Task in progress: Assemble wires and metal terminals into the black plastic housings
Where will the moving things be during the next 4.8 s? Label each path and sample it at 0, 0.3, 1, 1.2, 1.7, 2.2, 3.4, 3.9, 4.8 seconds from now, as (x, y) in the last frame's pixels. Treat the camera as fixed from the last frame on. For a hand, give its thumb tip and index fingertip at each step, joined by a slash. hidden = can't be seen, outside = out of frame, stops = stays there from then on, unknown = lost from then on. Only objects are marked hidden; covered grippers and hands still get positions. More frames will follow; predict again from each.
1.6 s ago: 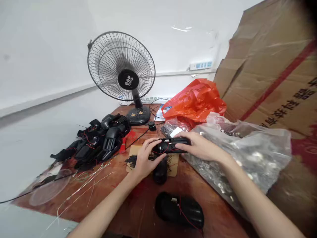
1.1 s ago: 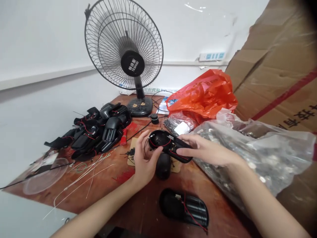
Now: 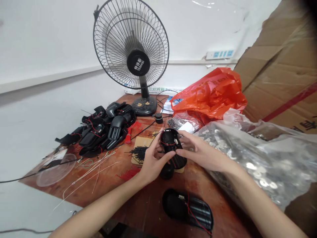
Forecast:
left hand: (171, 154)/(163, 135) (171, 155)/(167, 140) (171, 154)/(169, 138) (168, 154)/(168, 138) (170, 155)/(166, 135) (169, 154)/(168, 137) stops
right hand: (179, 151)/(171, 133) (179, 149)/(170, 132) (177, 148)/(171, 136) (177, 148)/(172, 136) (177, 149)/(173, 141) (179, 149)/(171, 136) (184, 161)/(170, 135) (180, 158)/(169, 137) (177, 155)/(171, 139)

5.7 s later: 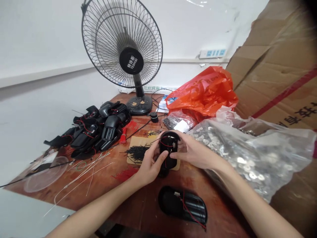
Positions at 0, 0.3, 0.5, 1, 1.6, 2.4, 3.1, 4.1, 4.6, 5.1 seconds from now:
right hand: (173, 157)/(164, 134) (172, 156)/(164, 134) (172, 156)/(164, 133) (172, 156)/(165, 137) (173, 157)/(165, 135) (169, 151)/(164, 137) (170, 155)/(165, 139) (174, 153)/(163, 131) (173, 154)/(162, 133) (170, 152)/(164, 139)

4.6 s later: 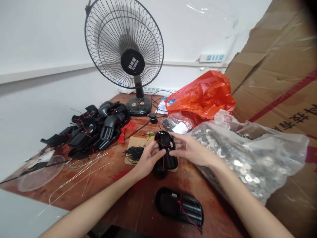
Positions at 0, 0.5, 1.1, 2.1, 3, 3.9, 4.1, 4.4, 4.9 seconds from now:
black plastic housing with wires: (166, 149) (169, 149) (169, 151) (174, 150) (175, 147) (177, 152) (178, 154) (178, 158) (180, 163)
left hand: (167, 151)/(166, 142) (166, 153)/(163, 138) (167, 154)/(163, 141) (179, 181)/(158, 136) (166, 162)/(167, 151) (163, 155)/(170, 148) (162, 155)/(171, 148) (162, 158)/(173, 152) (165, 162)/(174, 156)
right hand: (172, 155)/(161, 134) (169, 153)/(163, 140) (169, 153)/(164, 141) (175, 152)/(170, 141) (174, 148)/(172, 136) (177, 153)/(172, 140) (176, 155)/(171, 141) (176, 159)/(171, 141) (177, 164)/(169, 146)

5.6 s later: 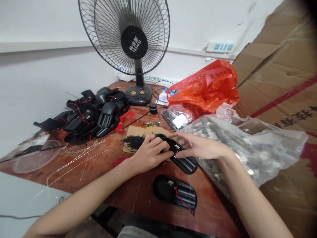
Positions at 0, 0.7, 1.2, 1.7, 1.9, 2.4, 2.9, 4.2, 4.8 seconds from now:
black plastic housing with wires: (179, 155) (179, 153) (173, 136) (166, 134) (163, 137) (163, 134) (162, 132) (154, 131) (160, 134)
left hand: (166, 154)/(175, 149) (167, 154)/(174, 145) (166, 151)/(162, 137) (166, 149)/(163, 131) (163, 144)/(163, 131) (162, 141)/(162, 130) (164, 144)/(164, 129) (165, 145)/(150, 125) (165, 147)/(154, 127)
right hand: (177, 157)/(168, 141) (177, 154)/(169, 138) (174, 136)/(173, 125) (171, 126)/(165, 121) (171, 126)/(164, 121) (169, 130)/(165, 123) (164, 133)/(167, 117) (167, 132)/(160, 123) (171, 131)/(162, 126)

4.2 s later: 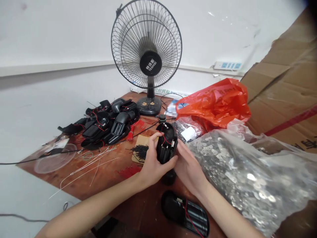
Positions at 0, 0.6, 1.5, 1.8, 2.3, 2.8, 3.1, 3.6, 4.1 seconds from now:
black plastic housing with wires: (166, 143) (171, 146) (171, 145) (171, 145) (171, 145) (172, 145) (169, 144) (169, 145) (168, 139)
left hand: (176, 158)/(161, 136) (176, 159)/(165, 138) (177, 159)/(166, 138) (172, 156)/(171, 139) (166, 147)/(180, 149) (177, 157)/(176, 142) (174, 149)/(175, 143) (170, 152)/(172, 144) (169, 146)/(168, 138)
right hand: (179, 145)/(172, 135) (182, 144)/(173, 138) (181, 146)/(174, 138) (180, 141)/(175, 133) (181, 140)/(179, 132) (182, 139)/(184, 132) (179, 142)/(180, 132) (173, 148)/(175, 131) (175, 145)/(174, 141)

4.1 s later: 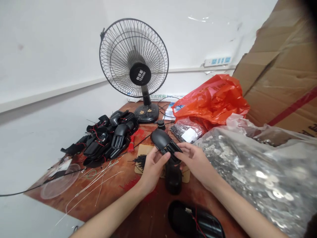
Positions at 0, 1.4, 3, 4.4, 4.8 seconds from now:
black plastic housing with wires: (167, 146) (167, 163) (170, 167) stops
left hand: (168, 154)/(168, 145) (173, 152)/(168, 149) (168, 160)/(174, 151) (174, 155)/(175, 150) (175, 156)/(175, 151)
right hand: (174, 152)/(173, 147) (256, 126)/(249, 126) (250, 139)/(242, 137) (251, 132)/(248, 131) (257, 124)/(253, 122)

